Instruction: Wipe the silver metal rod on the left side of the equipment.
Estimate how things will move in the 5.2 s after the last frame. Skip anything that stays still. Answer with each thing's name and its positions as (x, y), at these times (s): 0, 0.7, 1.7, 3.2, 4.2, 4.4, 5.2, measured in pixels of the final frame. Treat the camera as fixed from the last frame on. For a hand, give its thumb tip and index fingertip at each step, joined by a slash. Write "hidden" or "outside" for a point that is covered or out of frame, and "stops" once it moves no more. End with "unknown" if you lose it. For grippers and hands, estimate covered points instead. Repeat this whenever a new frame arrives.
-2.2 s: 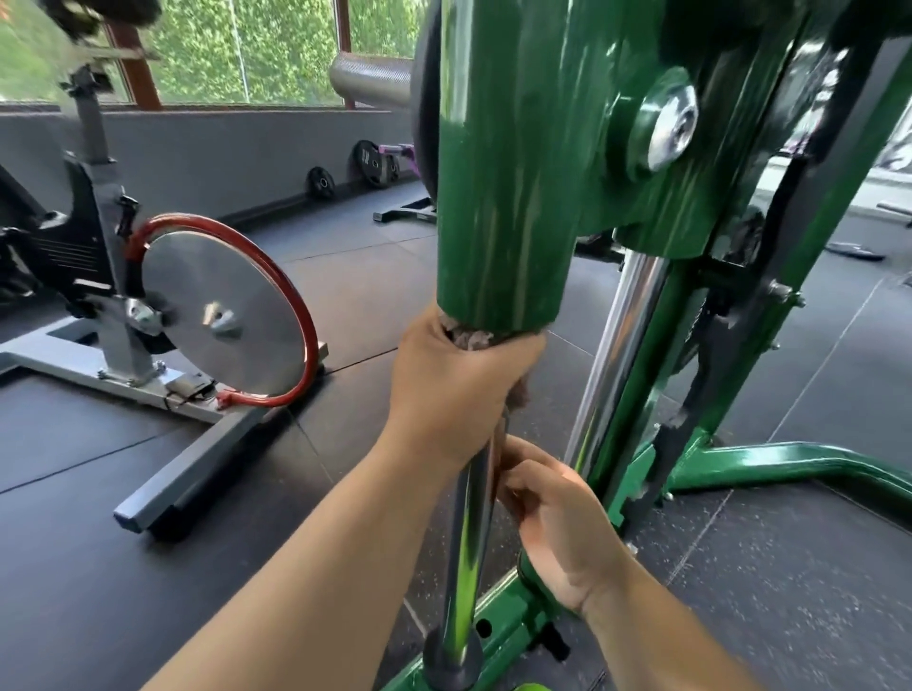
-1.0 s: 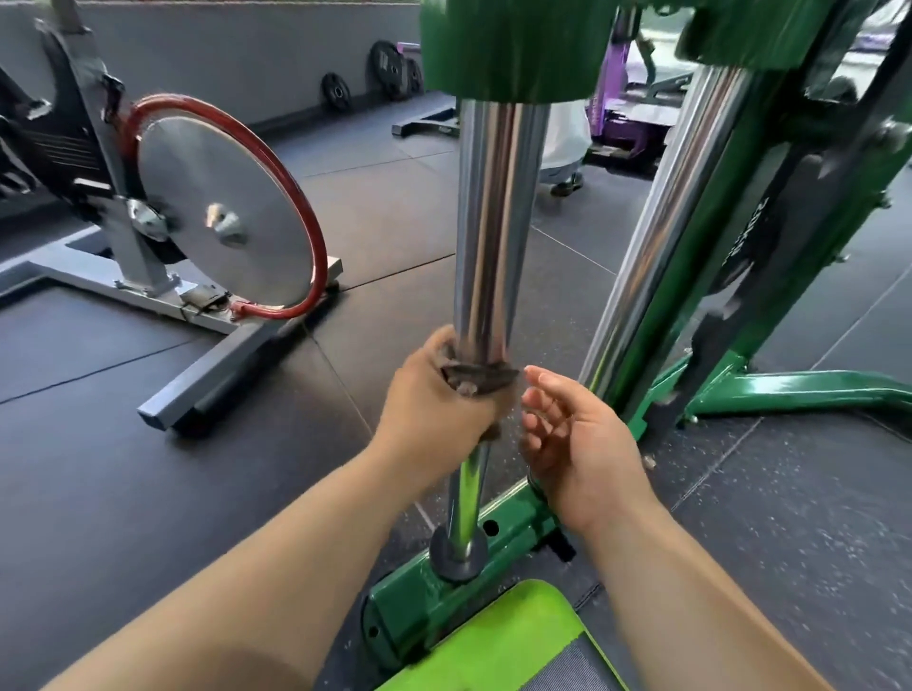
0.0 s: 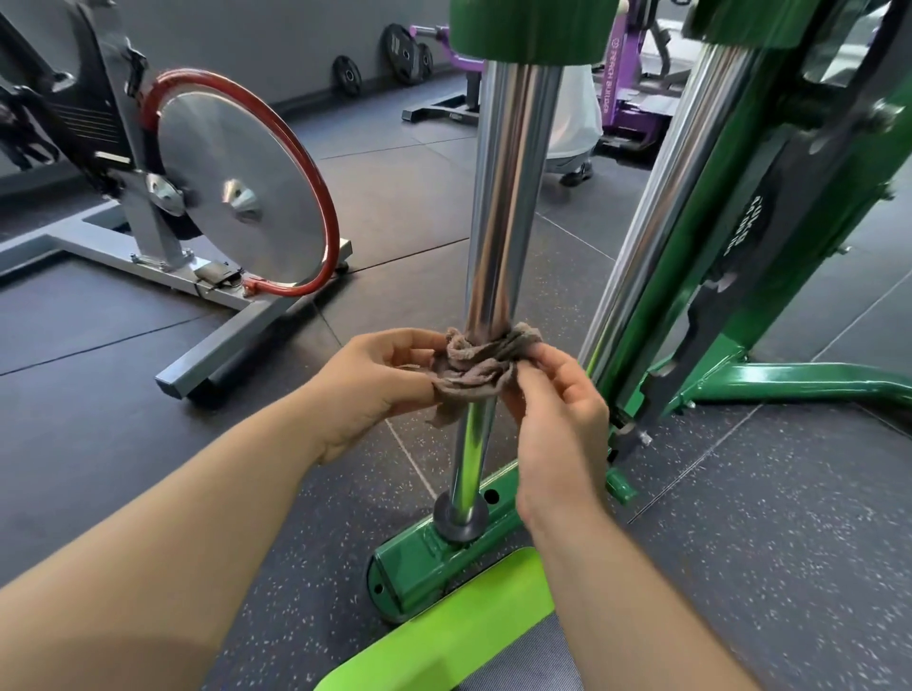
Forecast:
gray-brown cleaning rag: (476, 365) (484, 370) (475, 455) (457, 478) (457, 513) (475, 508) (475, 515)
left hand: (446, 402)/(457, 354) (442, 328)/(462, 317) (427, 409)/(456, 391) (429, 468)/(445, 462) (427, 486)/(434, 486) (481, 525)/(465, 482) (488, 502)/(473, 488)
right hand: (505, 363)/(509, 341) (522, 307)/(484, 331) (504, 361)/(451, 406) (483, 442)/(469, 458) (487, 509)/(478, 494) (486, 514)/(476, 503) (500, 514)/(493, 521)

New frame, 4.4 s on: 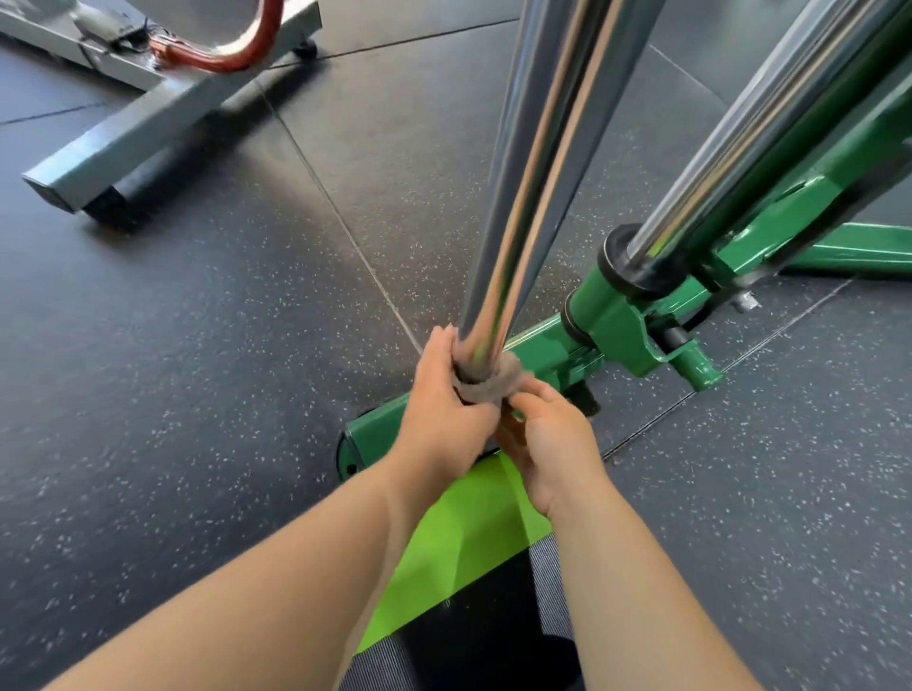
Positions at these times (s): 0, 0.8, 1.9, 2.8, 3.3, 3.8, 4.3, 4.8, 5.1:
gray-brown cleaning rag: (489, 383) (489, 394) (481, 399) (528, 344) (519, 353) (574, 366) (561, 377) (577, 380) (491, 444)
left hand: (497, 407)/(476, 347) (511, 377)/(488, 356) (488, 386)/(476, 362) (419, 453)/(410, 385) (419, 454)/(410, 387) (418, 456)/(407, 404) (415, 456)/(406, 401) (408, 444)/(406, 404) (415, 452)/(407, 399)
right hand: (503, 392)/(492, 376) (520, 392)/(507, 399) (506, 391)/(493, 385) (531, 377)/(506, 347) (542, 381)/(507, 350) (574, 370)/(583, 366) (539, 409)/(554, 389) (549, 386)/(553, 377) (520, 426)/(509, 411)

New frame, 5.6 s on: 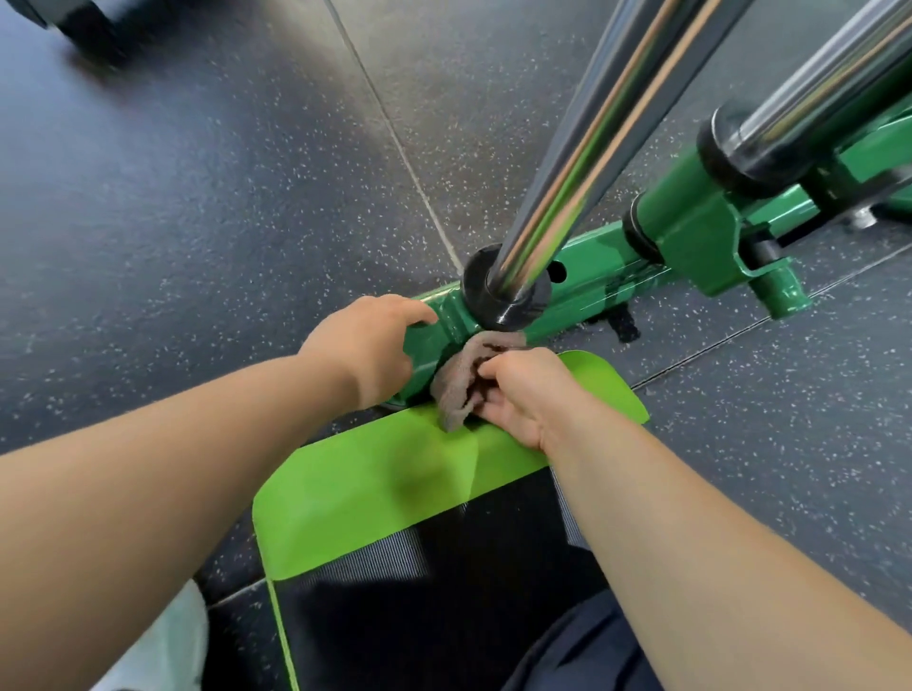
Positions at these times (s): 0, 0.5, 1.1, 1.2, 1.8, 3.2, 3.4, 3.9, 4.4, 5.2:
gray-brown cleaning rag: (465, 373) (431, 343) (408, 283) (419, 289) (345, 343) (451, 271) (353, 319) (376, 358) (444, 326) (464, 257)
left hand: (405, 360)/(439, 315) (400, 351)/(393, 337) (390, 286)/(407, 275) (400, 290)/(414, 283) (333, 353)/(346, 330) (419, 277)/(438, 273) (345, 326)/(364, 312) (379, 369)/(384, 357) (422, 328)/(447, 307) (441, 263)/(437, 281)
right hand: (481, 380)/(462, 360) (512, 369)/(492, 358) (508, 373)/(503, 338) (503, 366)/(495, 338) (508, 361)/(509, 327) (496, 341)/(495, 326) (496, 345)/(496, 333) (498, 348)/(495, 325) (509, 346)/(509, 327) (552, 300)/(569, 271)

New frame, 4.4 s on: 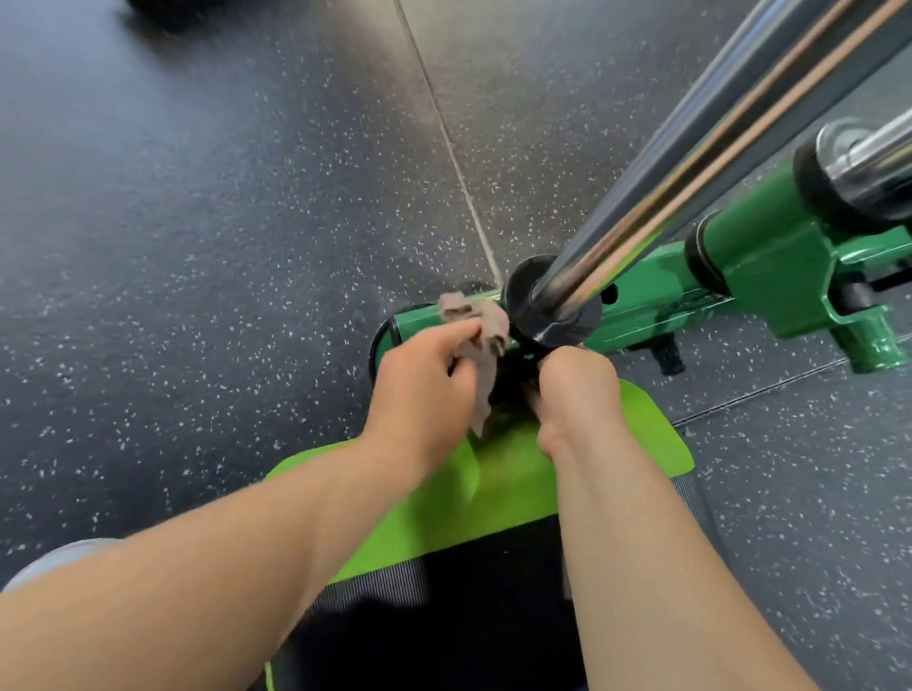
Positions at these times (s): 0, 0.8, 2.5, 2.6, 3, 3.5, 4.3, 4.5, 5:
gray-brown cleaning rag: (480, 339) (508, 266) (636, 250) (622, 291) (648, 267) (685, 233) (645, 322) (665, 292) (610, 348)
left hand: (456, 339)/(485, 318) (483, 270)/(476, 288) (471, 335)/(493, 268) (467, 326)/(484, 281) (464, 301)/(483, 275) (458, 306)/(473, 277) (454, 309)/(493, 263) (454, 312)/(489, 270) (518, 299)/(551, 254)
right hand: (547, 367)/(551, 348) (601, 323)/(622, 293) (649, 279)/(614, 289) (620, 276)/(613, 299) unknown

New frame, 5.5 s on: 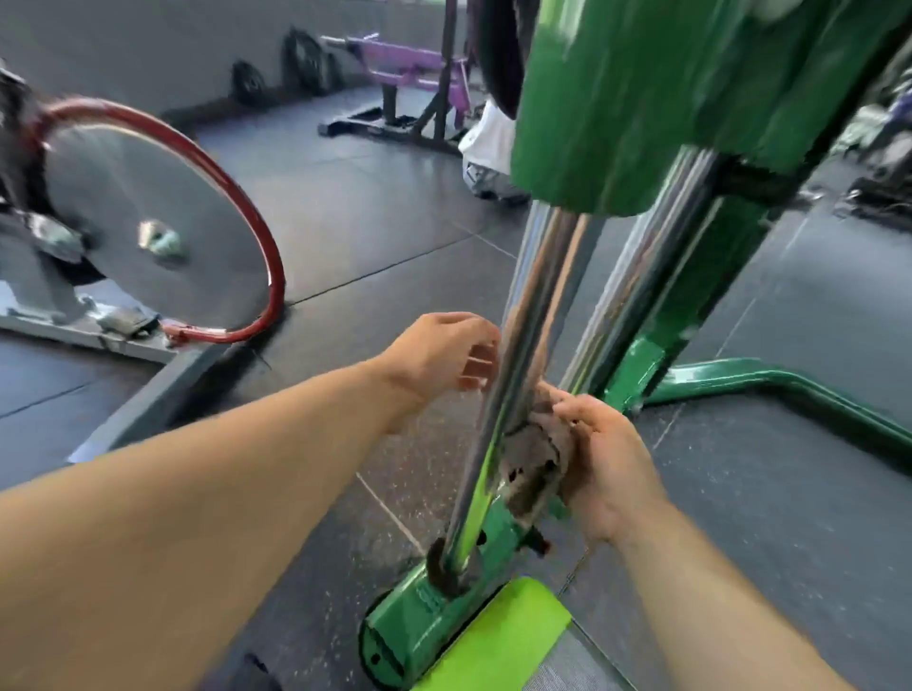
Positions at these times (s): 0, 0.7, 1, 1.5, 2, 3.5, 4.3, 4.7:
gray-brown cleaning rag: (533, 459) (543, 362) (636, 376) hidden hidden hidden hidden hidden
left hand: (498, 334)/(511, 352) (598, 201)/(580, 221) (621, 263)/(584, 303) unknown
right hand: (548, 409)/(504, 381) (546, 308)/(543, 284) (648, 378)/(611, 293) unknown

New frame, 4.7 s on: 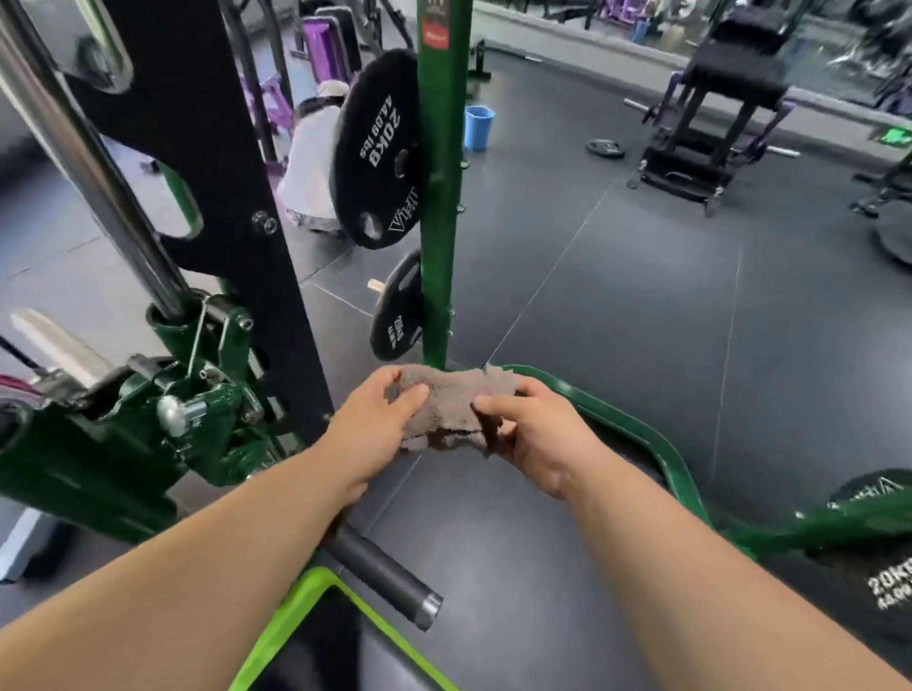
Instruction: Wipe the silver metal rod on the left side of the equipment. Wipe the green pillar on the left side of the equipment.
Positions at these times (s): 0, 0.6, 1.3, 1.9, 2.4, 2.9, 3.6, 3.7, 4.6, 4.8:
gray-brown cleaning rag: (453, 406) (429, 329) (547, 213) (521, 137) (463, 88) (372, 39) outside outside outside (104, 254)
left hand: (420, 387)/(424, 379) (397, 335)/(410, 305) (541, 215)/(539, 211) (515, 140)/(512, 134) (454, 87)/(457, 82) (364, 30)/(366, 27) outside outside (147, 135)/(88, 105) (191, 193)/(165, 202)
right hand: (466, 411)/(472, 387) (450, 336)/(440, 312) (549, 213)/(547, 205) (522, 135)/(516, 131) (463, 86)/(461, 78) (376, 39)/(368, 38) outside outside outside (107, 245)/(128, 262)

